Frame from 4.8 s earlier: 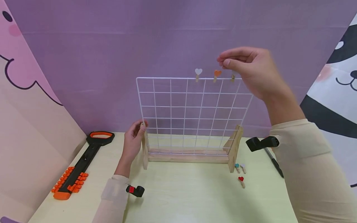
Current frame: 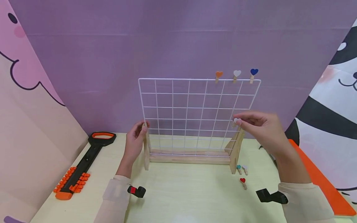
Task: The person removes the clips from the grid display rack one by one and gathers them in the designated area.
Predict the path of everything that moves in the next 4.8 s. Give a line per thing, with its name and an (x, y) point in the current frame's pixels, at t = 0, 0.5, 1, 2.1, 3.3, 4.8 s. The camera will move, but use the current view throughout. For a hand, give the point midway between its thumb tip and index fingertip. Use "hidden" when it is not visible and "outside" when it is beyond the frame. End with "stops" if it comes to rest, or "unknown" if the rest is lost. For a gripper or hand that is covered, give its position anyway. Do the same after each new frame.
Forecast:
white heart clip: (237, 123) (243, 143) (252, 163) (251, 181) stops
right hand: (240, 120) (247, 140) (255, 158) (252, 177) (260, 161) (249, 73)

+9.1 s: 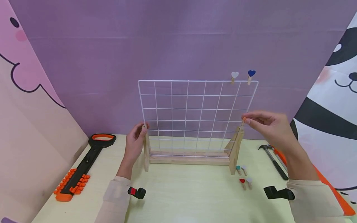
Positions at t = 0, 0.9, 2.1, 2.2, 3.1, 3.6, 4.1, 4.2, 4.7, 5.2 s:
orange heart clip: (244, 121) (250, 147) (252, 168) stops
right hand: (249, 120) (255, 145) (253, 164) (253, 164) (252, 165) (261, 146) (270, 105) (271, 98) (271, 74) (256, 66)

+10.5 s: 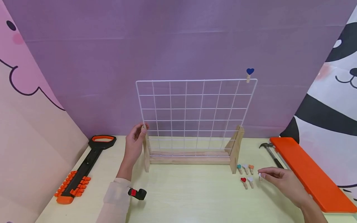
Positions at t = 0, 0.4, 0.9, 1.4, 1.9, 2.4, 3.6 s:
right hand: (262, 170) (260, 175) (258, 175) (259, 175) (266, 152) (272, 108) (252, 74)

